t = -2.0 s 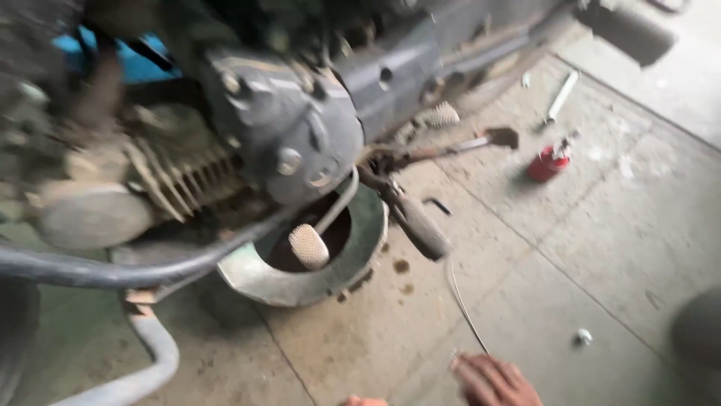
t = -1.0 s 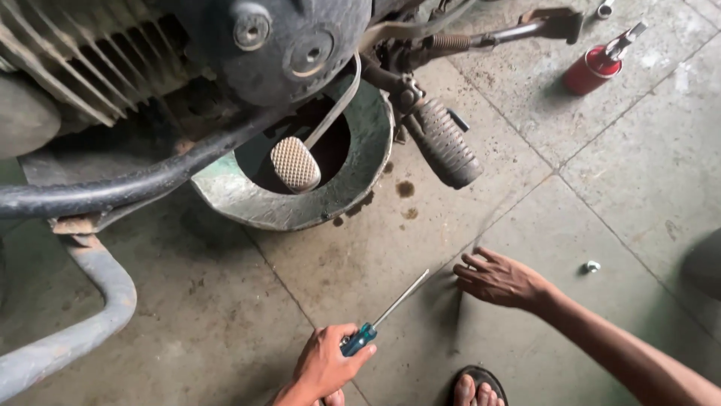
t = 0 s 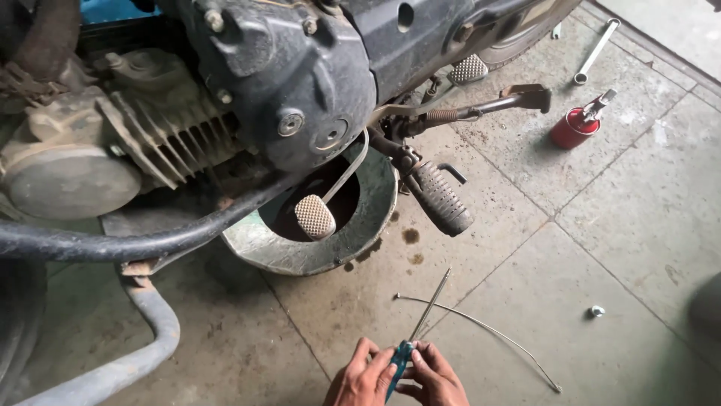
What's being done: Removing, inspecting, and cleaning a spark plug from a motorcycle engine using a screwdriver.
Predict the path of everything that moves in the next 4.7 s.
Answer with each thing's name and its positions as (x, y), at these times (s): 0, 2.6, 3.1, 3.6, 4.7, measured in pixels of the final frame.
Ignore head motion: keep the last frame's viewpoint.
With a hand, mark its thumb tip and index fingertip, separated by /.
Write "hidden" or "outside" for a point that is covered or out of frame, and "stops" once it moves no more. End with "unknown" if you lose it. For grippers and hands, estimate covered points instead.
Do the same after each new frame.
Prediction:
flat screwdriver with teal handle: (415, 333) (497, 146) (501, 157) (454, 271) (601, 268)
right hand: (418, 350)/(407, 346) (478, 165)/(485, 171) (494, 159)/(505, 152) (447, 282)/(435, 279) (578, 299)/(560, 297)

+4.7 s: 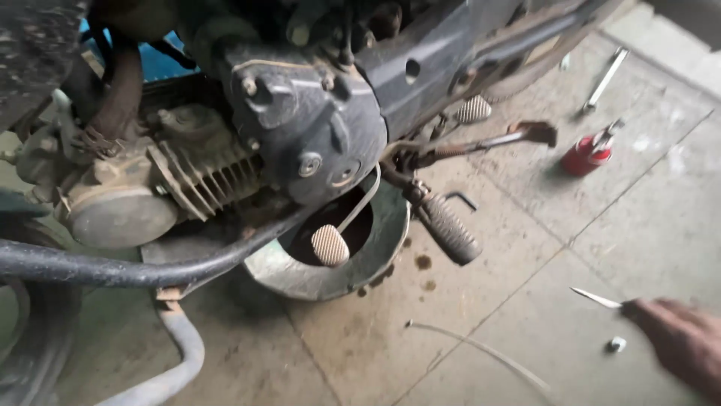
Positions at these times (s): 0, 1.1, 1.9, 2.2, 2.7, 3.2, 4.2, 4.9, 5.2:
flat screwdriver with teal handle: (614, 304) (474, 338) (404, 236) (393, 204) (472, 192) (462, 210) (433, 204) (417, 201) (364, 202)
spark plug: hidden hidden hidden (220, 189) (297, 295) (316, 299) (126, 74) hidden hidden
left hand: outside/(404, 405) outside (404, 359)/(392, 329) (233, 192)/(241, 155) (314, 312)/(346, 225) (325, 333)/(369, 246) (142, 70)/(134, 71) (163, 74)/(154, 70) (161, 77)/(141, 63)
right hand: (591, 337)/(573, 334) (462, 368)/(463, 365) (451, 337)/(445, 269) (436, 318)/(399, 255) (376, 297)/(383, 262) (373, 304)/(383, 302) (384, 278)/(373, 244) (373, 280)/(367, 244) (382, 290)/(376, 205)

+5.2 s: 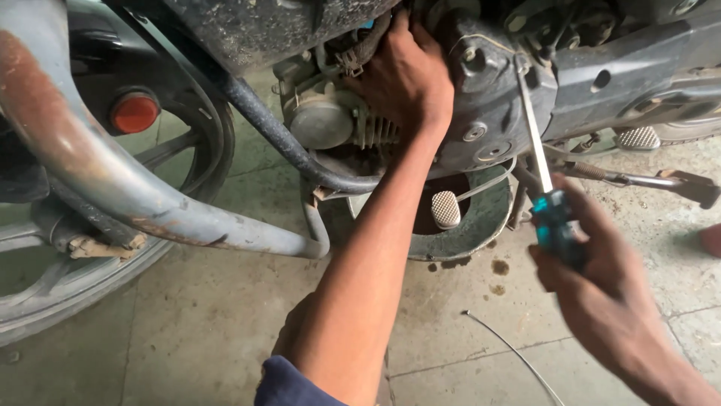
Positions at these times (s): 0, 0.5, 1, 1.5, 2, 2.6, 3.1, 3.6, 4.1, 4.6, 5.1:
flat screwdriver with teal handle: (545, 180) (567, 170) (557, 168) (546, 170) (552, 157) (543, 159) (532, 156) (538, 137) (543, 159) (593, 175) (526, 105)
spark plug: hidden hidden hidden hidden hidden hidden hidden hidden (423, 15) (413, 37) (448, 83)
left hand: (421, 25)/(410, 9) (416, 36)/(402, 32) (415, 29)/(400, 21) (414, 29)/(401, 23) (413, 28)/(399, 6) (413, 28)/(399, 19) (418, 30)/(402, 25) (419, 37)/(410, 34) (434, 22)/outside (401, 21)/outside (439, 49)/(449, 44)
right hand: (529, 256)/(551, 187) (560, 237)/(590, 177) (555, 234)/(585, 177) (544, 230)/(569, 178) (550, 221)/(576, 174) (544, 219)/(573, 165) (538, 214)/(560, 160) (532, 194)/(573, 144) (548, 214)/(575, 158) (550, 230)/(563, 196) (440, 142)/(449, 115)

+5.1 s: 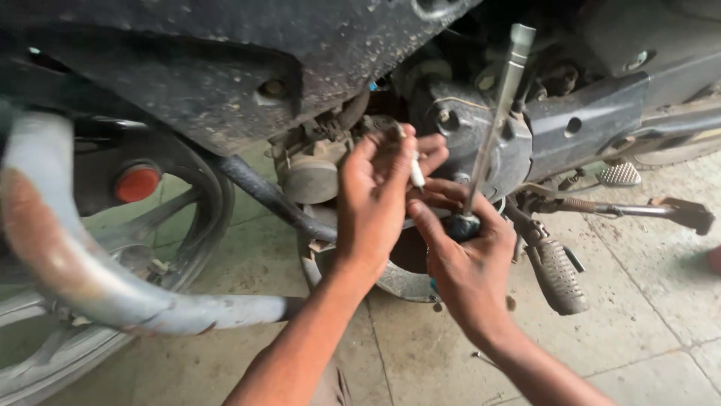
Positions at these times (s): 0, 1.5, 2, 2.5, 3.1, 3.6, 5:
flat screwdriver with teal handle: (479, 175) (492, 150) (492, 155) (458, 142) (449, 171) (443, 162) (457, 165)
left hand: (400, 137)/(410, 129) (376, 75)/(372, 72) (382, 76)/(376, 72) (381, 77)/(382, 91) (380, 80)/(383, 89) (368, 85)/(376, 93) (388, 111)/(369, 90)
right hand: (410, 209)/(417, 184) (432, 169)/(436, 152) (434, 176)/(439, 153) (442, 179)/(459, 140) (460, 219)/(467, 177) (454, 204)/(458, 155) (462, 196)/(482, 163)

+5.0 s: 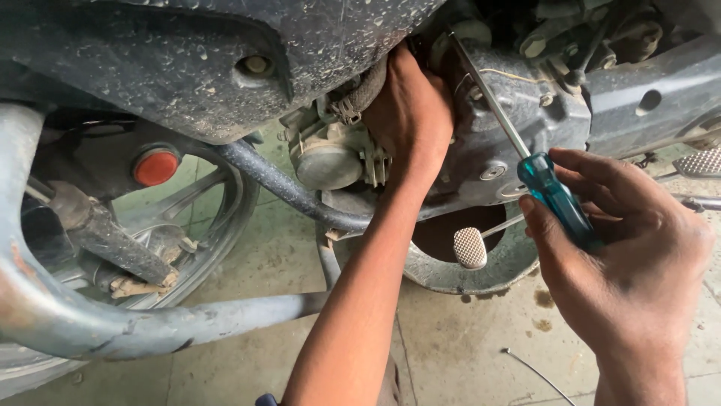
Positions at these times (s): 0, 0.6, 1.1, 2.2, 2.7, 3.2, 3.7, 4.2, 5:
flat screwdriver with teal handle: (523, 152) (524, 150) (522, 150) (516, 162) (506, 149) (508, 164) (534, 158) (513, 118) (511, 127)
left hand: (428, 76)/(405, 48) (429, 69)/(413, 55) (430, 68)/(419, 66) (433, 56)/(428, 57) (438, 61)/(424, 52) (428, 43)/(430, 51) (441, 42)/(426, 35) (440, 59)/(424, 49) (434, 55)/(424, 47)
right hand: (528, 197)/(562, 151) (529, 199)/(559, 151) (525, 200)/(557, 153) (518, 213)/(555, 167) (516, 192)/(548, 145) (522, 205)/(550, 162) (550, 216)/(586, 170) (530, 157)/(551, 121) (526, 161)/(546, 137)

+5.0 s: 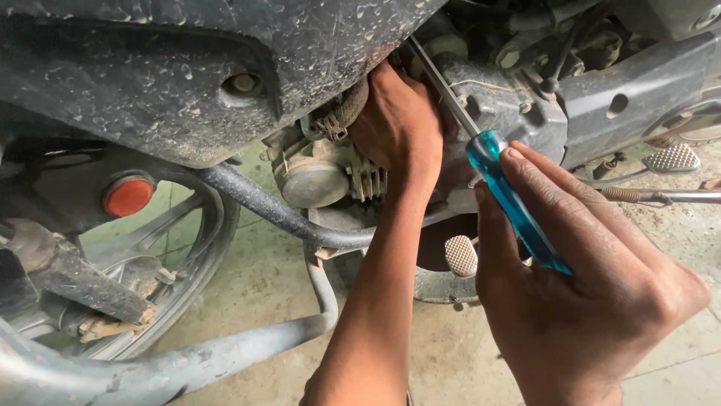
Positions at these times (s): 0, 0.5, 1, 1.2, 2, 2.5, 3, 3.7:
flat screwdriver with teal handle: (480, 142) (483, 141) (487, 145) (482, 141) (492, 130) (504, 129) (496, 131) (491, 134)
right hand: (497, 175)/(514, 151) (494, 177)/(516, 151) (498, 176)/(524, 150) (498, 174)/(524, 146) (508, 165)/(525, 122) (535, 155)/(528, 129) (513, 167)/(532, 127) (505, 167)/(528, 129)

